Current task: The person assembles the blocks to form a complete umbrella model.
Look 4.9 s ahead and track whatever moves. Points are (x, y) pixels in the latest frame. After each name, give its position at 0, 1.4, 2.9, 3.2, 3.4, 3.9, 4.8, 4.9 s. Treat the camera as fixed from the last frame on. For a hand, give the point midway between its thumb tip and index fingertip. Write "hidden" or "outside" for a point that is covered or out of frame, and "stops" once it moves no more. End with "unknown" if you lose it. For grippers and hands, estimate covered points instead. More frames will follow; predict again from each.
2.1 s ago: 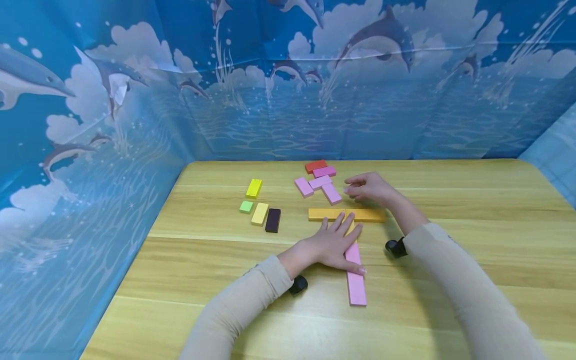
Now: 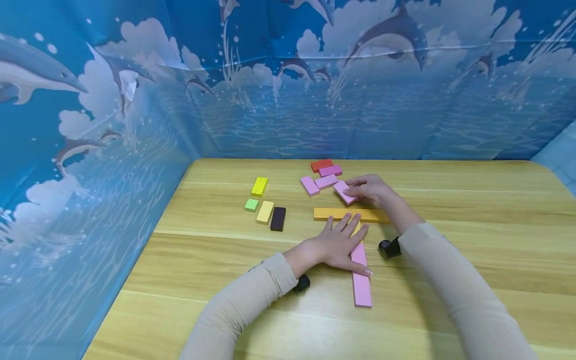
light pink block: (345, 192) (394, 203) stops
right hand: (353, 187) (403, 196) (403, 200) (405, 197) (406, 192) (381, 175) (341, 177) (340, 178)

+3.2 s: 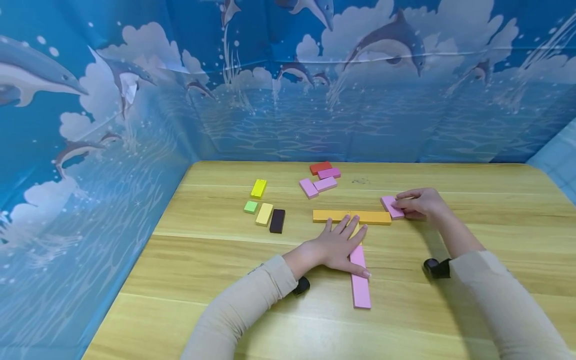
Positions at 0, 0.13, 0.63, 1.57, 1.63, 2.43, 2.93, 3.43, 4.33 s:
light pink block: (325, 184) (325, 184) (325, 184) (324, 184) (324, 184) (326, 185) (327, 186) (328, 190) (345, 180)
right hand: (403, 200) (404, 195) (379, 178) (339, 180) (338, 180) (338, 186) (338, 188) (342, 188) (359, 179)

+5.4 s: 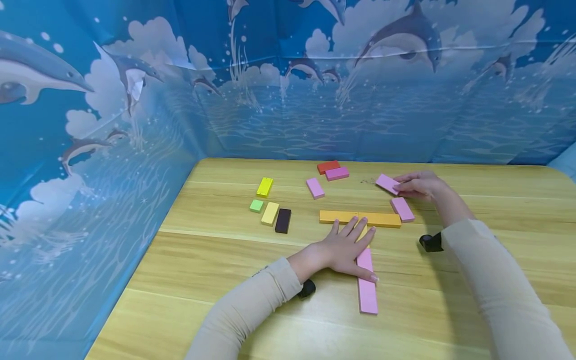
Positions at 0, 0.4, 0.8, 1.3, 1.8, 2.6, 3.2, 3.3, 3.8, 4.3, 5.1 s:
right hand: (400, 182) (399, 185) (400, 187) (397, 190) (398, 187) (368, 166) (354, 164) (353, 165) (350, 168) (351, 175) (358, 172)

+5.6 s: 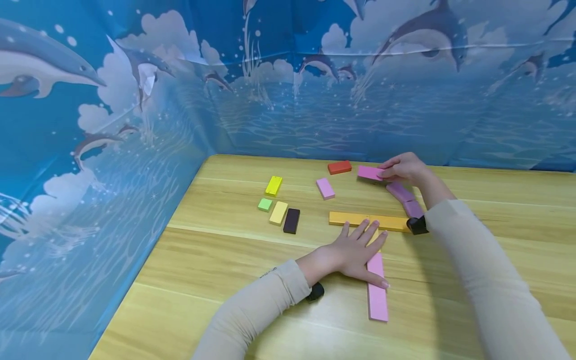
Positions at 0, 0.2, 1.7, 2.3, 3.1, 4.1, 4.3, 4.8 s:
magenta block: (371, 173) (376, 174) (380, 175) stops
right hand: (386, 171) (391, 171) (397, 176) (395, 178) (398, 170) (382, 248) (383, 248) unknown

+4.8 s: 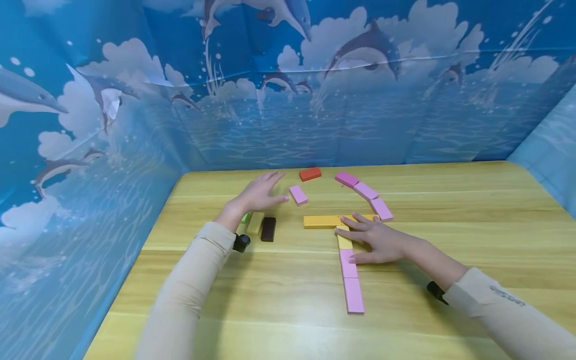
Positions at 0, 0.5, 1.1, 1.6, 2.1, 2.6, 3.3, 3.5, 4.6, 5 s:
red block: (310, 174) (310, 174) (310, 174) (311, 174) (309, 174) (302, 173) (293, 195) (296, 205) (301, 207) (300, 207)
left hand: (296, 184) (308, 174) (313, 173) (316, 174) (315, 175) (308, 175) (300, 200) (302, 208) stops

